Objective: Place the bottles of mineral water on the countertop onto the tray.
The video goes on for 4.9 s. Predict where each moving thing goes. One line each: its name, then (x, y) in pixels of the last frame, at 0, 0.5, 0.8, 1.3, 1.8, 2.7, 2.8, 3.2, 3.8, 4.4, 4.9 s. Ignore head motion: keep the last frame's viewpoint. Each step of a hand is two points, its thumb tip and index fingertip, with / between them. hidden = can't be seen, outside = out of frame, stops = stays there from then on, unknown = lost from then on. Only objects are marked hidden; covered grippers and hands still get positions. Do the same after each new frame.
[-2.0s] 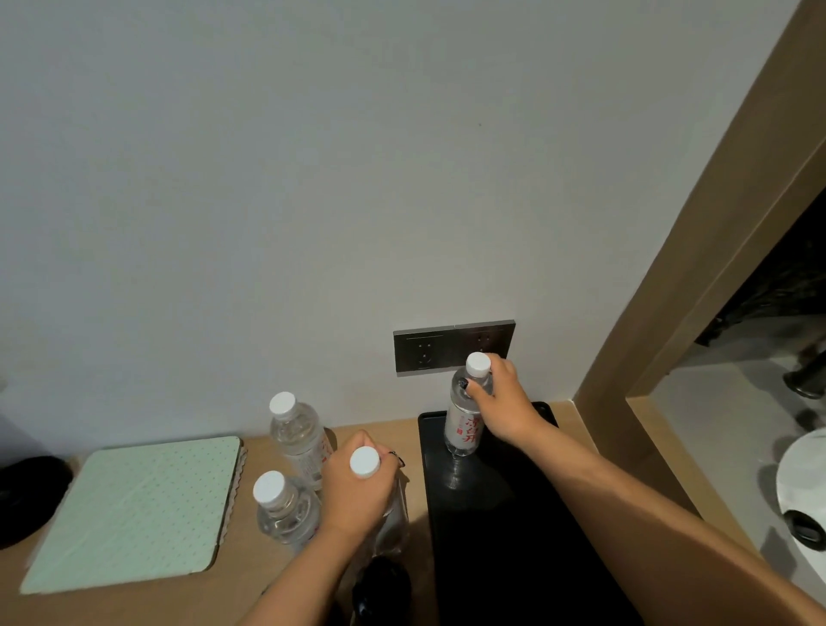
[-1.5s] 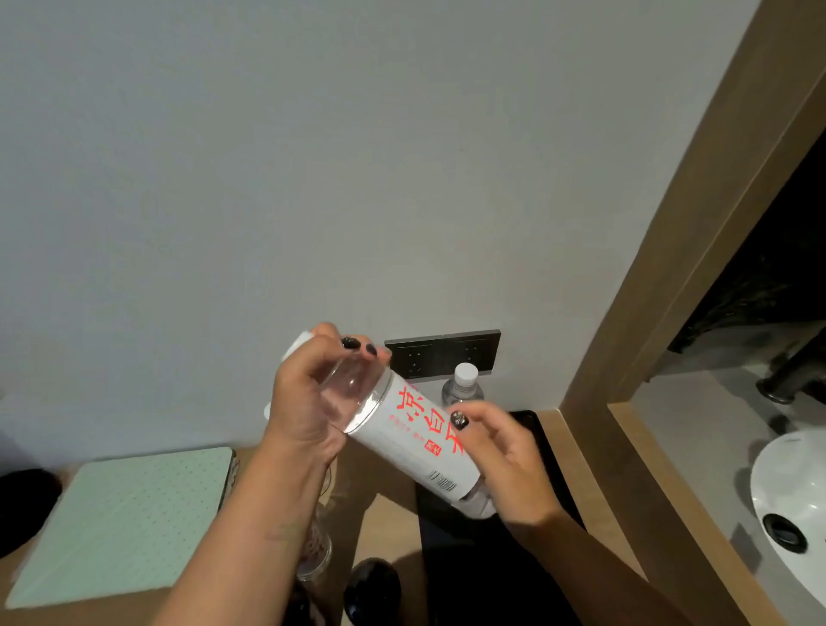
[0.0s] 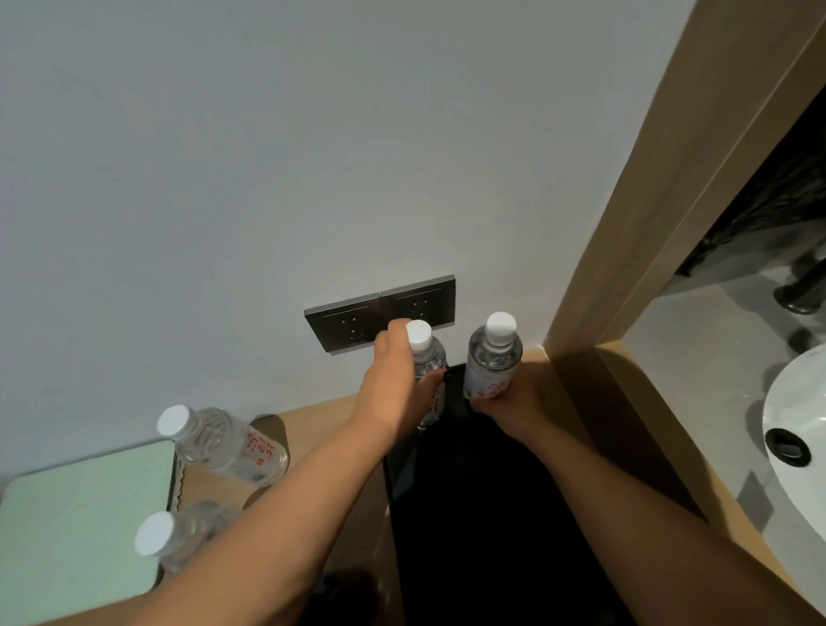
clear water bottle with white cap: (227, 447) (227, 447) (227, 447) (227, 447) (214, 450) outside outside outside (59, 612) (302, 583) (365, 522)
clear water bottle with white cap: (191, 536) (191, 536) (191, 536) (191, 536) (191, 536) (191, 536) (191, 536) (156, 608) outside (392, 471) (436, 465)
left hand: (441, 365)/(418, 326) (444, 367)/(418, 322) (441, 375)/(410, 329) (210, 421)/(188, 384) (203, 418)/(197, 411) outside outside outside outside/(31, 554) (238, 502)/(309, 537) (330, 470)/(372, 475)
right hand: (470, 404)/(485, 369) (462, 401)/(479, 360) (461, 415)/(507, 368) (327, 478)/(360, 402) (219, 567)/(238, 480) outside outside (129, 589)/(125, 509) outside (371, 352)/(389, 365) (406, 419)/(412, 421)

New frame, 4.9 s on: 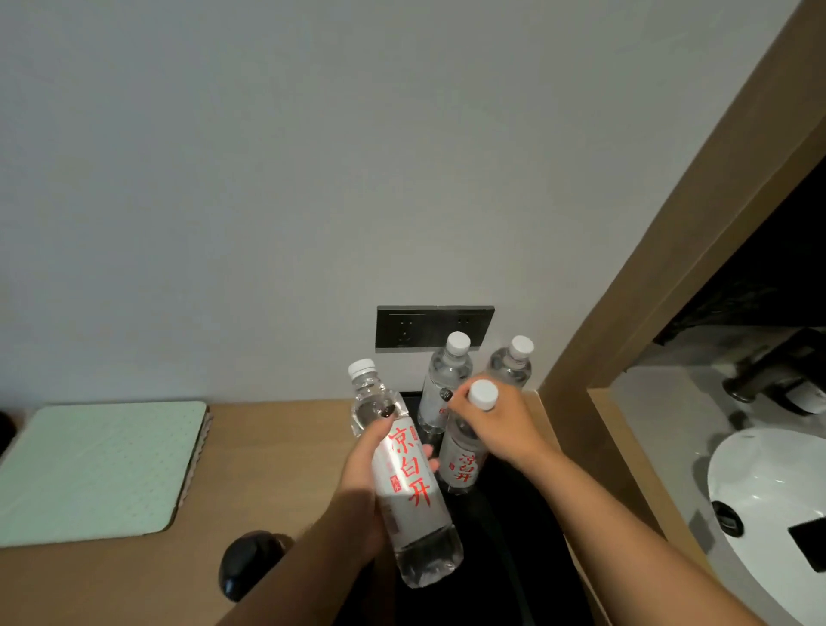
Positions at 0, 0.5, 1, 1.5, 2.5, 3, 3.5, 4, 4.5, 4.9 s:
clear water bottle with white cap: (404, 475) (397, 468) (401, 473) (402, 477) (499, 471) (523, 451) (506, 438) (507, 434) (510, 430) (518, 423)
clear water bottle with white cap: (466, 441) (462, 444) (452, 434) (453, 437) (484, 413) (465, 442) (464, 433) (461, 435) (459, 432) (455, 428)
left hand: (398, 419)/(420, 436) (379, 402)/(416, 421) (387, 410)/(425, 433) (388, 413)/(426, 437) (555, 469)/(552, 435) (491, 441)/(498, 385) (487, 427)/(491, 384) (486, 431)/(491, 381) (490, 434)/(480, 366) (360, 446)/(357, 416)
right hand: (451, 399)/(456, 401) (442, 419)/(456, 408) (430, 409)/(446, 401) (435, 414)/(445, 408) (549, 381)/(548, 367) (538, 410)/(543, 401) (513, 401)/(525, 388) (514, 399)/(527, 382) (516, 398)/(529, 385) (489, 427)/(505, 378)

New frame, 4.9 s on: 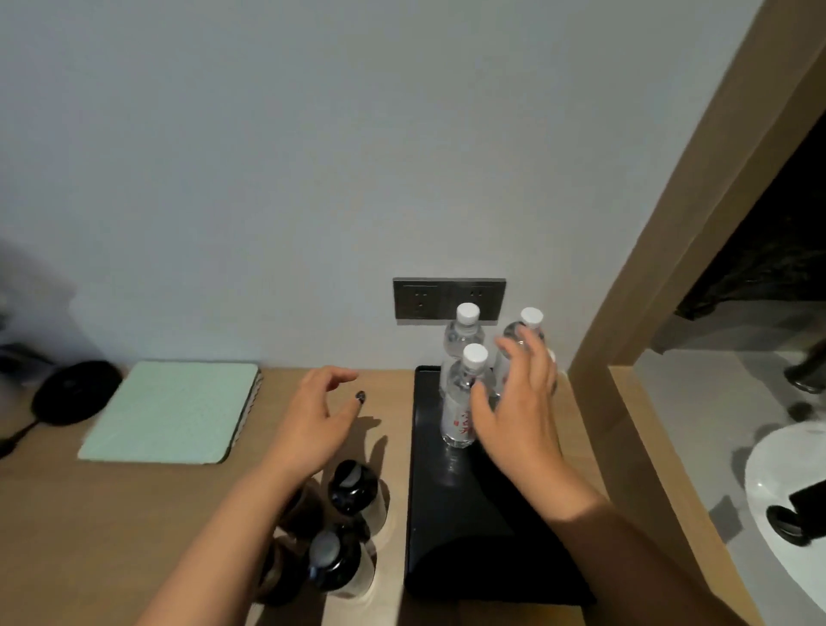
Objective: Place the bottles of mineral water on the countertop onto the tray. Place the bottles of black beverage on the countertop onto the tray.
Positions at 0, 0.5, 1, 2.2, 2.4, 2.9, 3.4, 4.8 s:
black beverage bottle: (301, 510) (273, 504) (226, 425) (490, 468) (475, 458) stops
black beverage bottle: (357, 494) (357, 494) (357, 494) (381, 474) (388, 461) (389, 454) (383, 457) (539, 467)
left hand: (359, 392)/(359, 368) (291, 487)/(287, 458) (242, 374)/(240, 373) (368, 482)/(396, 450) (378, 464)/(403, 437) (379, 463)/(405, 432) (379, 471)/(393, 432) (474, 462)/(490, 416)
right hand: (478, 383)/(495, 339) (346, 473)/(346, 431) (247, 485)/(279, 411) (443, 509)/(471, 483) (435, 501)/(469, 473) (436, 477)/(465, 446) (439, 483)/(468, 447) (494, 488)/(538, 473)

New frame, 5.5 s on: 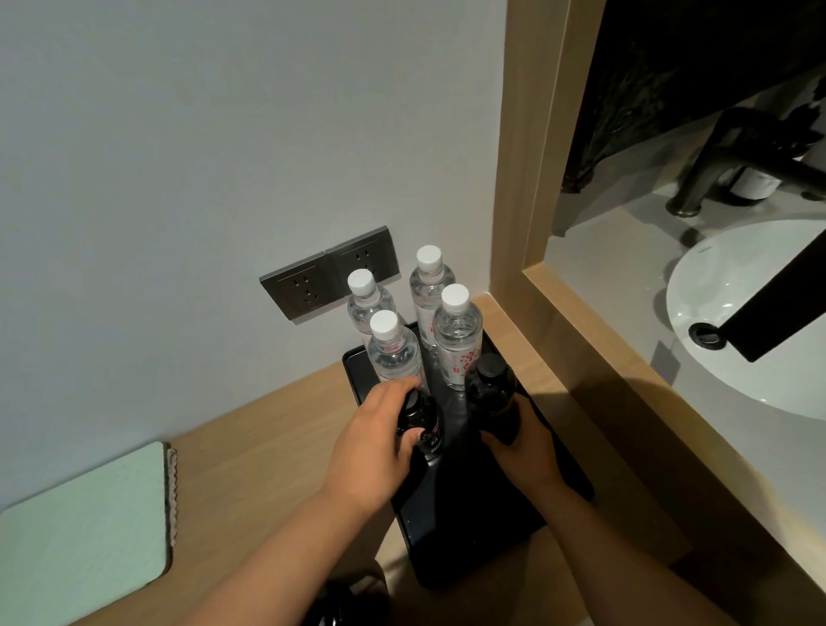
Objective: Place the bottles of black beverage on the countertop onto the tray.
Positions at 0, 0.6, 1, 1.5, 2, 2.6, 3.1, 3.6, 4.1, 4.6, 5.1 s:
black beverage bottle: (351, 601) (351, 601) (351, 601) (361, 612) outside outside outside outside (498, 545) (447, 486) (432, 498)
black beverage bottle: outside outside outside outside outside outside outside outside (372, 619) (317, 591) (290, 557)
left hand: (420, 432)/(423, 379) (415, 434)/(406, 369) (373, 535)/(359, 482) (346, 569)/(346, 549) outside outside outside outside (338, 570)/(383, 552) (286, 535)/(330, 532) (262, 500)/(311, 499)
right hand: (480, 435)/(494, 398) (491, 472)/(513, 411) (482, 495)/(480, 467) (431, 593)/(419, 564) outside outside outside outside (481, 562)/(480, 519) (433, 530)/(444, 460) (434, 529)/(426, 465)

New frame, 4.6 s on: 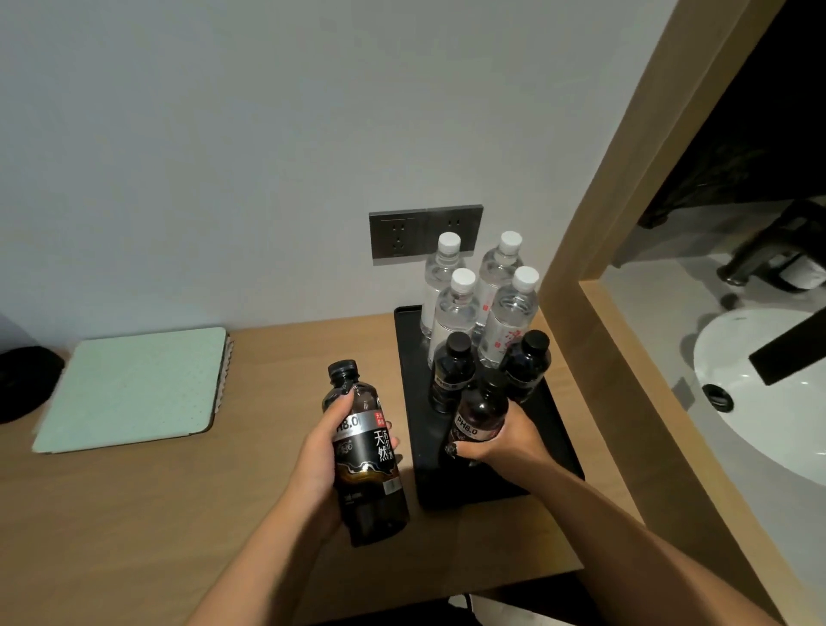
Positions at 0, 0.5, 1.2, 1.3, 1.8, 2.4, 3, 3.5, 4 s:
black beverage bottle: (365, 453) (344, 425) (424, 398) (463, 391) (530, 390) (568, 400) (554, 412) (550, 415) (553, 422)
left hand: (364, 397)/(388, 414) (347, 370)/(372, 389) (464, 379)/(458, 352) (504, 394)/(495, 351) (576, 405)/(561, 373) (486, 440)/(507, 392) (483, 425)/(500, 391) (489, 429)/(500, 362) (496, 420)/(488, 353)
right hand: (452, 453)/(472, 408) (451, 455)/(457, 405) (521, 384)/(507, 372) (541, 333)/(525, 323) (548, 351)/(545, 336) (568, 380)/(574, 370) (553, 411)/(551, 388) (551, 406)/(553, 380) (552, 399)/(567, 358)

